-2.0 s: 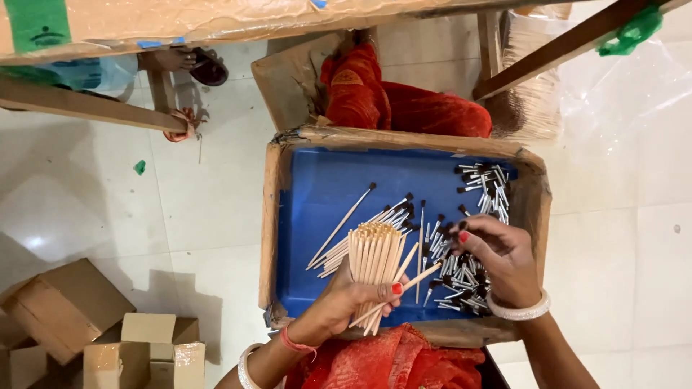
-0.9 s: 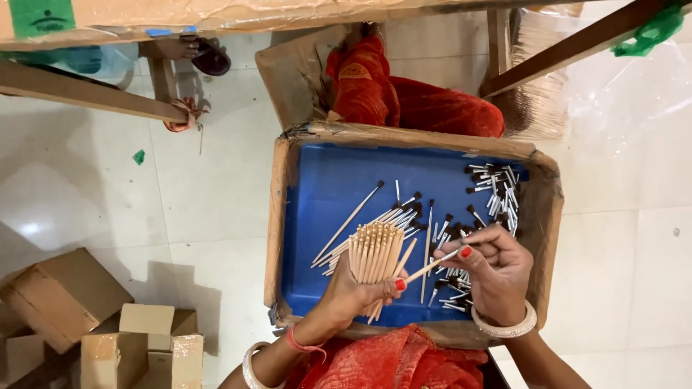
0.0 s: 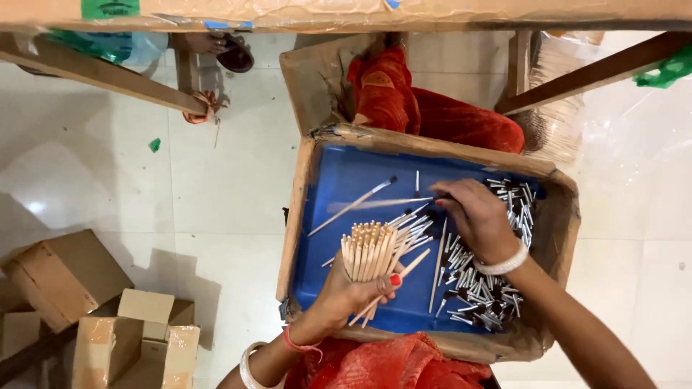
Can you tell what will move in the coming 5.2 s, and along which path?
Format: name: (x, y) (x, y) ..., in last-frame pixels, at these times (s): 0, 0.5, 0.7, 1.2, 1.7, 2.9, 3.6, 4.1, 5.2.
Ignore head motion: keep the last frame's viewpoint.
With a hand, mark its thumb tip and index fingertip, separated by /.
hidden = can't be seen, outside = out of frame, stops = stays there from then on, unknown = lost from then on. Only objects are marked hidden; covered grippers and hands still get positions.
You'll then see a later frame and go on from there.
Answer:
bundle of wooden brush handles: (370, 259) (361, 260) (363, 260) (372, 260) (354, 271) (369, 272) (383, 273) (393, 278) (382, 257)
wooden brush handle: hidden hidden hidden hidden hidden hidden (404, 284) (417, 299) (407, 250)
black brush head with metal ferrule: (417, 184) (427, 190) (430, 192) (444, 248) hidden hidden hidden hidden hidden
left hand: (400, 278)/(398, 269) (392, 277)/(391, 267) (392, 279)/(392, 267) (401, 283)/(401, 271) (373, 269)/(367, 247) (391, 285)/(392, 271) (403, 289)/(400, 276) (415, 303)/(413, 286) (392, 273)/(389, 249)
right hand: (444, 203)/(436, 191) (432, 190)/(415, 182) (437, 196)/(432, 185) (453, 243)/(446, 237) (410, 207)/(410, 196) (439, 250)/(430, 251) (489, 254)/(475, 241) (492, 249)/(489, 242) (486, 237)/(478, 229)

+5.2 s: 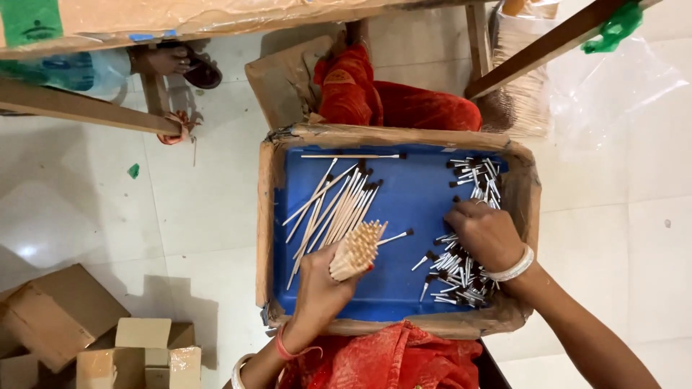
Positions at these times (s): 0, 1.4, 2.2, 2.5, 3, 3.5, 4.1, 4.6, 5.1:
bundle of wooden brush handles: (357, 252) (353, 258) (371, 267) (374, 269) (375, 267) (370, 263) (356, 254) (360, 260) (367, 259)
wooden brush handle: hidden hidden hidden hidden hidden hidden hidden (386, 283) (398, 272)
black brush head with metal ferrule: hidden hidden (448, 235) (451, 243) (434, 257) (443, 254) hidden hidden hidden
black brush head with metal ferrule: hidden hidden hidden hidden hidden hidden hidden (442, 243) (427, 252)
left hand: (367, 266)/(363, 244) (358, 262)/(358, 239) (393, 288)/(391, 271) (397, 291)/(395, 274) (396, 287)/(390, 263) (391, 287)/(392, 273) (371, 268)/(369, 246) (389, 279)/(387, 267) (386, 280)/(386, 272)
right hand: (460, 222)/(452, 216) (458, 246)/(457, 240) (447, 243)/(446, 229) (451, 245)/(448, 235) (440, 250)/(435, 244) (446, 251)/(444, 246) (441, 239)/(443, 233) (453, 238)/(449, 231) (432, 245)/(434, 245)

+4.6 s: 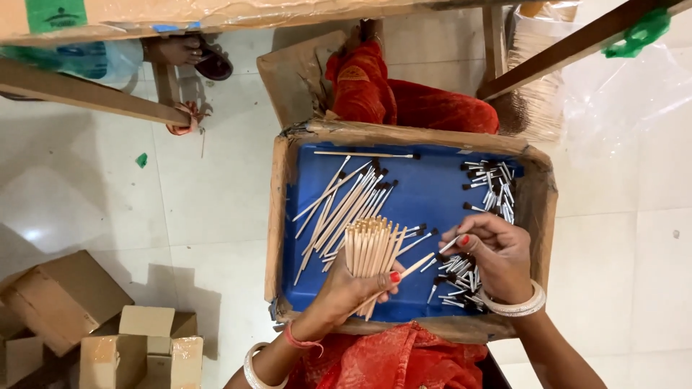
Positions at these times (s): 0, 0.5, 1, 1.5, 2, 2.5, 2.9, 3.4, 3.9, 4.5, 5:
bundle of wooden brush handles: (370, 257) (376, 257) (367, 264) (377, 264) (387, 264) (364, 248) (379, 264) (384, 265) (381, 263) (374, 254) (373, 261)
wooden brush handle: (396, 281) (407, 270) (395, 259) hidden hidden hidden hidden hidden hidden hidden hidden
wooden brush handle: hidden hidden hidden (400, 284) (415, 257) hidden hidden hidden hidden hidden hidden
wooden brush handle: hidden hidden hidden hidden hidden hidden (409, 285) (409, 287) (411, 285) (402, 263) hidden
black brush head with metal ferrule: (452, 242) (436, 251) (426, 233) hidden hidden hidden hidden hidden hidden hidden hidden
black brush head with metal ferrule: hidden hidden hidden hidden hidden hidden (473, 253) (452, 257) (459, 256) (438, 230) hidden
left hand: (399, 276)/(396, 265) (395, 278)/(395, 270) (387, 276)/(389, 260) (399, 286)/(397, 276) (393, 276)/(394, 256) (384, 268)/(383, 258) (402, 285)/(398, 273) (409, 288)/(405, 276) (405, 285)/(399, 271) (387, 267)/(385, 249) (401, 281)/(397, 271)
right hand: (464, 237)/(460, 230) (442, 244)/(444, 244) (432, 274)/(432, 263) (455, 237)/(446, 233) (441, 245)/(431, 243) (476, 248)/(467, 234) (473, 261)/(471, 250) (455, 258)/(448, 253) (465, 254)/(457, 248) (455, 247)/(459, 239) (465, 249)/(457, 246)

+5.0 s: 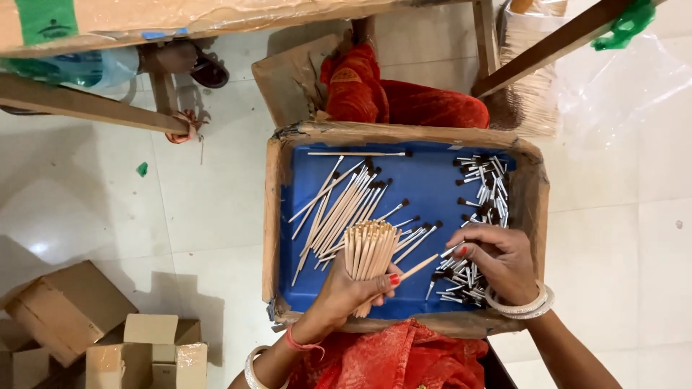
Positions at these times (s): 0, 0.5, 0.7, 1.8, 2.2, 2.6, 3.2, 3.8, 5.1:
bundle of wooden brush handles: (369, 259) (390, 278) (368, 262) (380, 261) (385, 263) (382, 264) (382, 263) (364, 248) (373, 254)
wooden brush handle: (402, 278) (410, 260) hidden hidden hidden hidden hidden hidden hidden
black brush head with metal ferrule: (452, 250) (431, 249) hidden hidden hidden hidden hidden hidden hidden
black brush head with metal ferrule: hidden hidden hidden hidden (459, 232) (474, 245) (455, 253) hidden hidden
left hand: (396, 279)/(393, 269) (386, 285)/(393, 267) (384, 274)/(386, 258) (391, 282)/(394, 276) (399, 286)/(403, 280) (401, 287)/(403, 279) (398, 288)/(395, 272) (376, 271)/(381, 259) (392, 278)/(395, 270)
right hand: (460, 246)/(453, 243) (440, 246)/(433, 239) (463, 245)/(456, 231) (468, 244)/(466, 234) (474, 247)/(468, 233) (484, 241)/(476, 234) (468, 245)/(464, 239) (450, 222)/(451, 213) (447, 239)/(436, 239)

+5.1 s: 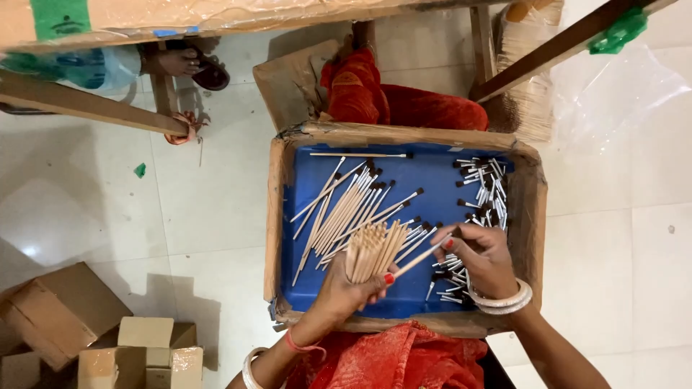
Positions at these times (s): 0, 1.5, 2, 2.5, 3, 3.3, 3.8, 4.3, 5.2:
bundle of wooden brush handles: (372, 255) (371, 256) (371, 259) (371, 256) (371, 260) (384, 262) (378, 267) stops
black brush head with metal ferrule: hidden hidden hidden (460, 242) (457, 247) (427, 224) hidden hidden hidden
left hand: (391, 279)/(393, 271) (396, 274)/(393, 260) (365, 262)/(368, 238) (396, 274)/(396, 268) (395, 279)/(395, 271) (379, 264)/(382, 247) (391, 281)/(398, 269) (392, 281)/(393, 274) (397, 284)/(393, 266)
right hand: (445, 240)/(434, 241) (465, 239)/(455, 230) (460, 231)/(456, 222) (459, 248)/(456, 236) (457, 249)/(448, 247) (434, 251)/(431, 228) (477, 242)/(468, 231) (473, 244)/(463, 230) (463, 239)/(457, 231)

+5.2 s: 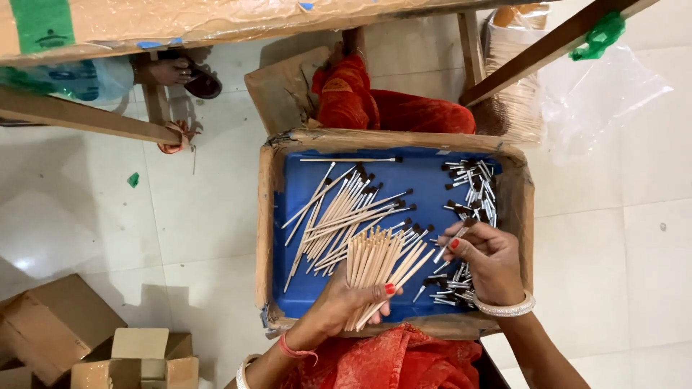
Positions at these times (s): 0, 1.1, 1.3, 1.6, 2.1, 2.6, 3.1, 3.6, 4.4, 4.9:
bundle of wooden brush handles: (373, 271) (380, 282) (364, 275) (364, 267) (366, 264) (365, 268) (381, 279) (360, 258) (367, 269) (366, 267)
wooden brush handle: (399, 285) (400, 253) hidden hidden hidden hidden hidden hidden hidden hidden
black brush head with metal ferrule: (443, 250) (425, 235) (423, 233) hidden hidden hidden hidden hidden hidden hidden
black brush head with metal ferrule: (464, 228) (455, 229) (455, 222) (437, 234) (424, 242) hidden hidden hidden hidden hidden
black brush head with metal ferrule: hidden hidden hidden hidden hidden (432, 231) (416, 237) hidden hidden hidden
left hand: (390, 287)/(386, 269) (367, 289)/(373, 263) (354, 278)/(353, 256) (374, 285)/(382, 284) (378, 285)/(380, 283) (378, 287)/(382, 285) (367, 292)/(375, 268) (369, 276)/(376, 263) (385, 288)/(385, 274) (385, 287)/(387, 268)
right hand: (454, 240)/(449, 233) (441, 234)/(435, 226) (443, 230)/(435, 225) (442, 232)/(431, 230) (432, 238)/(426, 231) (443, 221)/(443, 218) (427, 231)/(424, 227) (436, 253)/(438, 243) (448, 245)/(438, 244) (442, 243)/(433, 241)

